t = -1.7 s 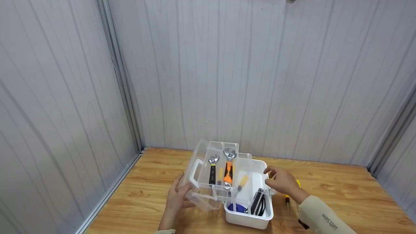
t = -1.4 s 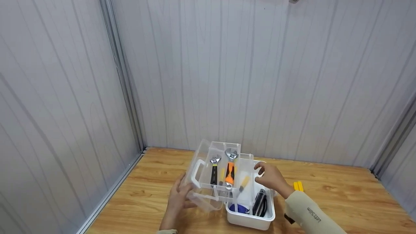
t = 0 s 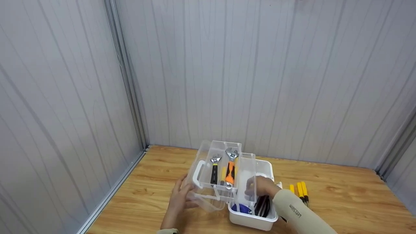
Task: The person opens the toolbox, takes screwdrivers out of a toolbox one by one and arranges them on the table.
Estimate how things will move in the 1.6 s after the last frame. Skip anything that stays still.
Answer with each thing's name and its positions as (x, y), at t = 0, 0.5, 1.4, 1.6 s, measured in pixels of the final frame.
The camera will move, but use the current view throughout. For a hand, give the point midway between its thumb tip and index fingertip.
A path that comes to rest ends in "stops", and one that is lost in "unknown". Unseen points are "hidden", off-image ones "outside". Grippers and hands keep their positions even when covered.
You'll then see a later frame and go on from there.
yellow-handled screwdriver: (250, 189) (252, 185) (257, 179) (259, 174)
right hand: (246, 191) (249, 190) (252, 183) (255, 179)

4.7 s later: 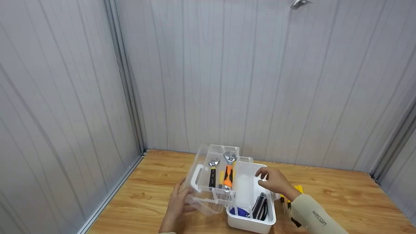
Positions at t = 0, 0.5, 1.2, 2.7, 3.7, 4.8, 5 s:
yellow-handled screwdriver: hidden hidden hidden hidden (247, 184) (257, 176) (263, 170)
right hand: (256, 178) (250, 186) (239, 192) (238, 196) (248, 192) (253, 180) (258, 176)

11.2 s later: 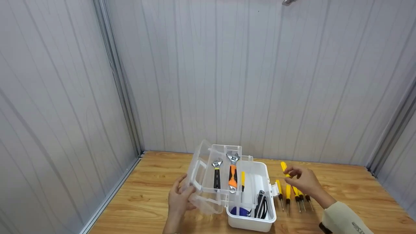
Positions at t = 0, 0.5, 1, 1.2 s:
yellow-handled screwdriver: hidden (306, 183) (314, 193) (314, 193)

